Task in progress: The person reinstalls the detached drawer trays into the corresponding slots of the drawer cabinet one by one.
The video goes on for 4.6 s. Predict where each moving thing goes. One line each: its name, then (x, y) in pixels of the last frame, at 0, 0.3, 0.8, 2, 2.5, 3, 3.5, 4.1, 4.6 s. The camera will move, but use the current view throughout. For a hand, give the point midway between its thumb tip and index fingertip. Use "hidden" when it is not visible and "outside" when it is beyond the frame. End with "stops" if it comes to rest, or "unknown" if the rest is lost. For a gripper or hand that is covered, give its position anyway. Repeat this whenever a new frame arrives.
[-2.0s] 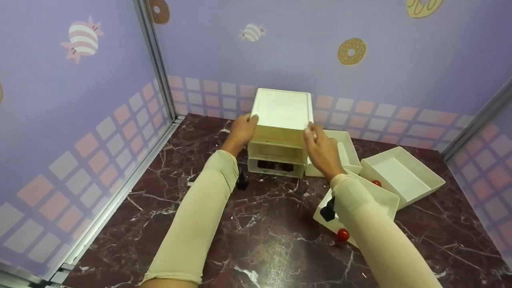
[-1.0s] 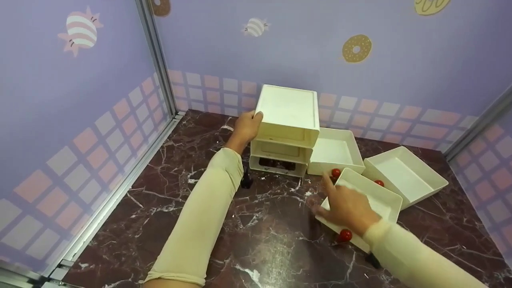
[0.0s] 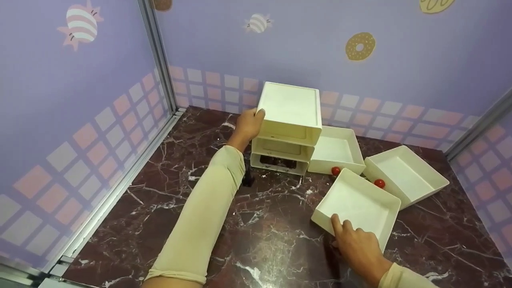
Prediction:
white drawer tray with red knob: (357, 208) (324, 214) (287, 214) (277, 182) (277, 184) (278, 183) (278, 175) stops
right hand: (330, 226) (303, 239) (275, 244) (262, 201) (266, 216) (266, 211) (265, 196) (271, 189) (270, 184)

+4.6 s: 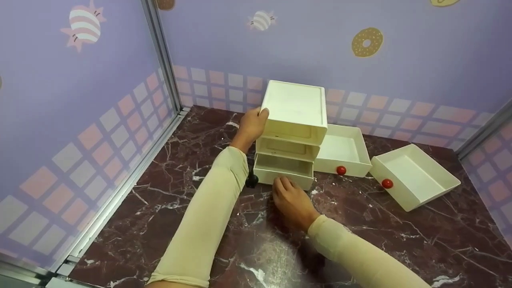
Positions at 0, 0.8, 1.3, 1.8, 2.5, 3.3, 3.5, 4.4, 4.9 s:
white drawer tray with red knob: (342, 150) (342, 150) (342, 150) (342, 150) (341, 148) (345, 159) (346, 167) (325, 206) (289, 201)
right hand: (275, 184) (277, 181) (281, 168) (280, 173) (333, 166) (334, 179) (334, 189) (313, 237) (281, 234)

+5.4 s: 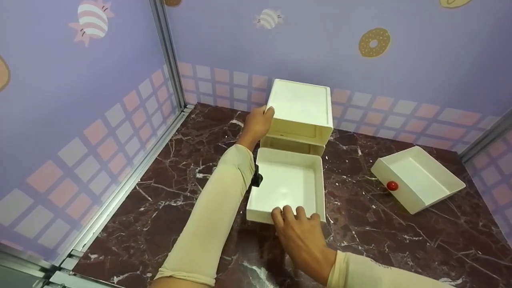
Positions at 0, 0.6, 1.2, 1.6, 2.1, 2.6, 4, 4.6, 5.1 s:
white drawer tray with red knob: (287, 186) (289, 170) (291, 167) (290, 168) (291, 160) (292, 156) (292, 153) (293, 148) (292, 148)
right hand: (281, 219) (281, 203) (276, 199) (289, 213) (293, 190) (289, 178) (285, 155) (286, 154) (338, 159)

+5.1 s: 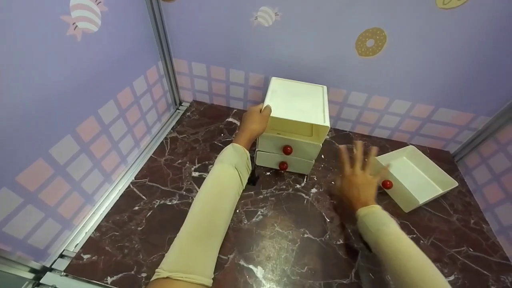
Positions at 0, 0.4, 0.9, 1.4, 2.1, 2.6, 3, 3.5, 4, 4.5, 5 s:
white drawer tray with red knob: (414, 178) (413, 176) (413, 176) (414, 177) (350, 187) (329, 205) (314, 207) (297, 200) (290, 173) (289, 160) (292, 155)
right hand: (335, 158) (388, 174) (387, 177) (386, 177) (330, 203) (308, 226) (296, 234) (285, 233) (284, 209) (283, 195) (282, 183)

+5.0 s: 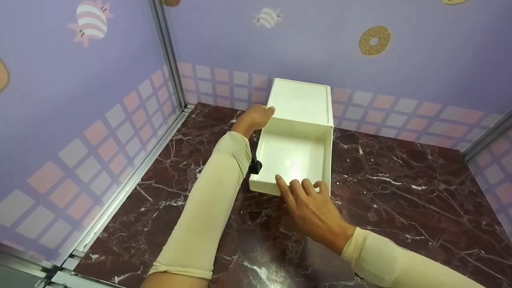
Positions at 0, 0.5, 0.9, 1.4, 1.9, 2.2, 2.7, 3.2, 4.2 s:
white drawer tray with red knob: (292, 157) (291, 154) (293, 152) (296, 148) (296, 142) (295, 143) (297, 136) (297, 136) (296, 131)
right hand: (284, 184) (278, 177) (282, 172) (287, 161) (290, 163) (296, 181) (298, 162) (291, 147) (290, 132)

